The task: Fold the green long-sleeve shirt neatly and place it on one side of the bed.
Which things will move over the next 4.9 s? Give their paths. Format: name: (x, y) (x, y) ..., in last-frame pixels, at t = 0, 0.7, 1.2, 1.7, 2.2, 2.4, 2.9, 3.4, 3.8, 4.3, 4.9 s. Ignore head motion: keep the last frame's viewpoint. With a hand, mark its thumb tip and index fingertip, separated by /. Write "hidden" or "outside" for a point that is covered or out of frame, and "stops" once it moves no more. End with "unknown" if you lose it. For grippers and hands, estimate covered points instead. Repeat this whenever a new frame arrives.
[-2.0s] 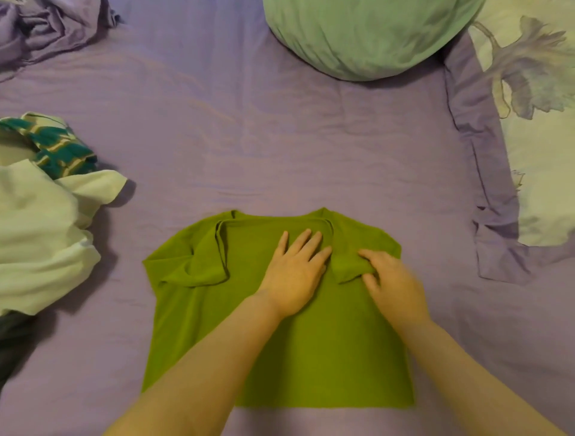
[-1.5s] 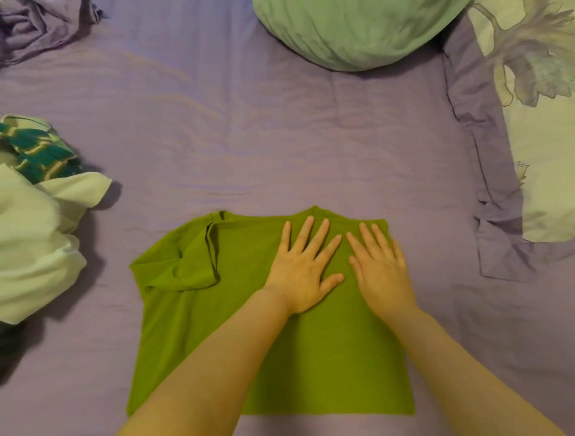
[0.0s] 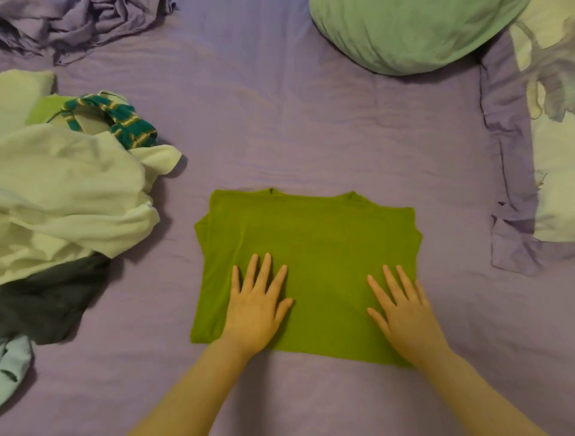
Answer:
green long-sleeve shirt: (307, 274) (307, 274) (307, 274) (286, 276) (280, 273) (278, 276) (253, 281) (260, 274) (259, 274) (381, 217) (425, 197)
left hand: (290, 303)/(281, 277) (208, 359)/(254, 316) (365, 315)/(363, 292) (349, 272)/(329, 262) (295, 300)/(292, 295) (263, 307)/(263, 297) (201, 300)/(196, 298) (218, 246)/(202, 251) (241, 247)/(240, 235) (364, 181)/(369, 169) (411, 202)/(396, 161)
right hand: (368, 297)/(372, 283) (412, 374)/(383, 340) (400, 289)/(424, 289) (347, 248)/(331, 232) (332, 214)/(321, 207) (293, 207)/(286, 196) (208, 209)/(207, 205) (283, 255)/(306, 230) (286, 251)/(294, 222) (426, 196)/(431, 165) (463, 213)/(484, 187)

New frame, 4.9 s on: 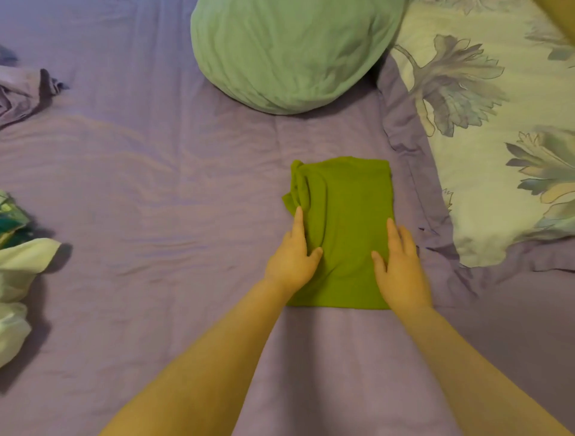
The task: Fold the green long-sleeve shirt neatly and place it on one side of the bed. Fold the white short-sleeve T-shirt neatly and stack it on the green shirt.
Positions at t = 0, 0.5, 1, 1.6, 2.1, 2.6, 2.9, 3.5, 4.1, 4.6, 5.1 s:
white short-sleeve T-shirt: (11, 324) (11, 324) (11, 324) (11, 324) (10, 292) outside outside hidden hidden hidden hidden
left hand: (320, 247)/(296, 205) (307, 291)/(303, 254) (203, 393)/(204, 380) outside outside outside unknown
right hand: (377, 249)/(392, 217) (364, 324)/(356, 287) (266, 398)/(266, 352) outside outside outside unknown

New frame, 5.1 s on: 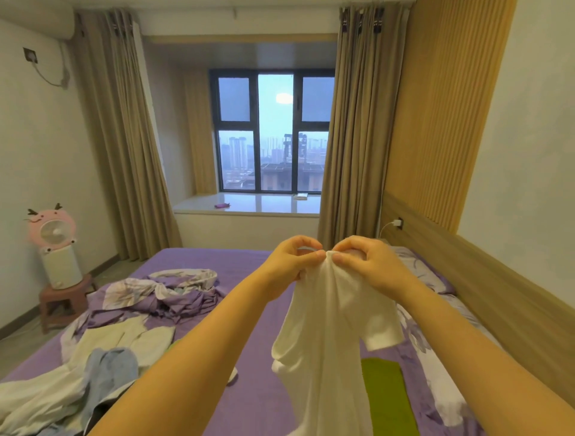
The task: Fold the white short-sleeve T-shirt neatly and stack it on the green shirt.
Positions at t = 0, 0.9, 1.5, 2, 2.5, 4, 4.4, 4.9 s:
white short-sleeve T-shirt: (331, 346) (335, 316) (332, 332) (325, 342) (319, 347) outside outside outside
left hand: (326, 252)/(324, 249) (318, 282)/(303, 286) (308, 274)/(304, 285) (314, 259)/(311, 257) (298, 257)/(297, 243) (203, 323)/(202, 338) (210, 363)/(206, 373) (242, 427)/(242, 431)
right hand: (332, 253)/(328, 249) (362, 208)/(352, 213) (345, 243)/(340, 249) (321, 242)/(320, 250) (323, 264)/(333, 253) (364, 339)/(357, 337) (354, 386)/(354, 378) outside

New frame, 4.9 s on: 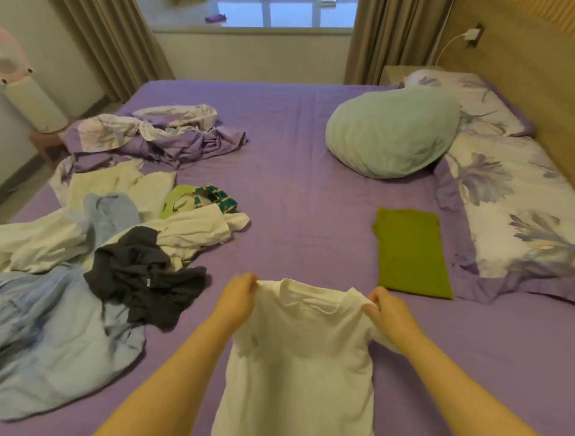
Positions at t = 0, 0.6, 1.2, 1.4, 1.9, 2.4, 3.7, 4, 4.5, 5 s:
white short-sleeve T-shirt: (301, 364) (298, 320) (300, 319) (306, 316) (305, 319) (304, 327) (294, 327) (295, 325) (299, 327) (304, 335)
left hand: (254, 282)/(255, 284) (269, 245)/(268, 243) (338, 297)/(339, 280) (350, 297)/(348, 270) (365, 303)/(363, 274) (360, 317)/(358, 284) (240, 277)/(232, 273) (241, 269)/(243, 267) (248, 276)/(247, 271) (249, 289)/(245, 287)
right hand: (365, 302)/(372, 307) (342, 259)/(342, 256) (357, 286)/(362, 287) (374, 279)/(374, 281) (383, 303)/(395, 286) (387, 310)/(385, 292) (251, 277)/(259, 262) (248, 282)/(259, 267) (252, 275)/(258, 262) (251, 276)/(254, 261)

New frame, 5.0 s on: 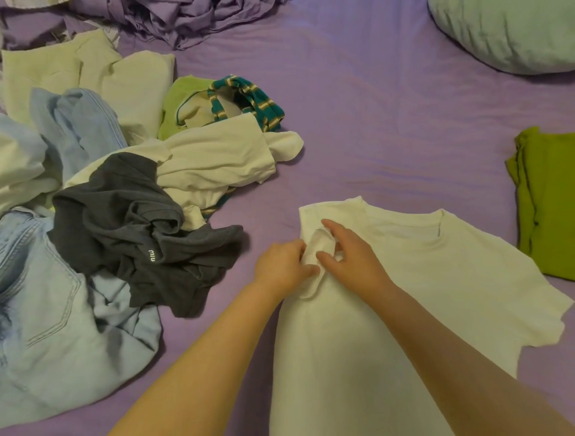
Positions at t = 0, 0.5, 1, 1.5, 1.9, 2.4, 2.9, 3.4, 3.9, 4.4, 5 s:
white short-sleeve T-shirt: (400, 337) (402, 344) (398, 332) (389, 310) (393, 335) (393, 335) (393, 335) (393, 335) (393, 335) (393, 335) (376, 337)
left hand: (313, 264)/(305, 259) (274, 229)/(276, 234) (269, 244)/(266, 257) (265, 267)/(259, 248) (291, 289)/(295, 278) (289, 340)/(286, 299) outside/(286, 423) outside outside/(237, 434) outside outside
right hand: (320, 247)/(321, 219) (309, 217)/(304, 221) (323, 215)/(307, 204) (329, 189)/(322, 184) (321, 273)/(321, 258) (314, 361)/(322, 333) outside outside outside outside outside

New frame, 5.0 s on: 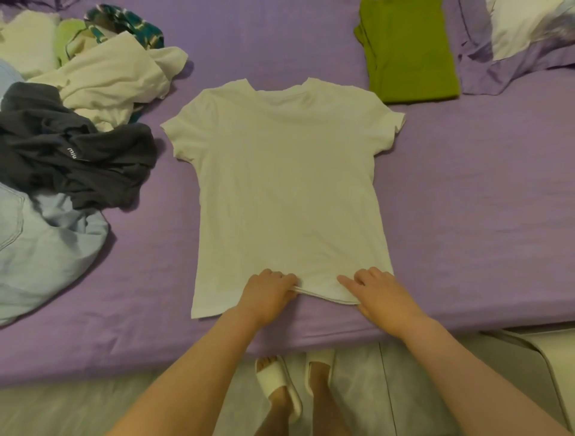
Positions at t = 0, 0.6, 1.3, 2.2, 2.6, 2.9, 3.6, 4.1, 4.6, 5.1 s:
white short-sleeve T-shirt: (287, 193) (284, 198) (284, 198) (283, 182) (285, 175) stops
left hand: (295, 285)/(294, 278) (323, 275)/(306, 288) (358, 172)/(361, 152) (354, 111)/(360, 93) (351, 89)/(353, 87) (356, 92)/(358, 84) (350, 100)/(338, 90) (346, 119)/(352, 107) (311, 131)/(321, 108) (192, 149)/(188, 128)
right hand: (376, 321)/(349, 286) (365, 282)/(362, 277) (388, 149)/(396, 144) (378, 129)/(392, 112) (384, 125)/(396, 118) (373, 134)/(386, 130) (350, 146)/(366, 119) (356, 163)/(353, 151) (337, 150)/(341, 158) (235, 146)/(230, 124)

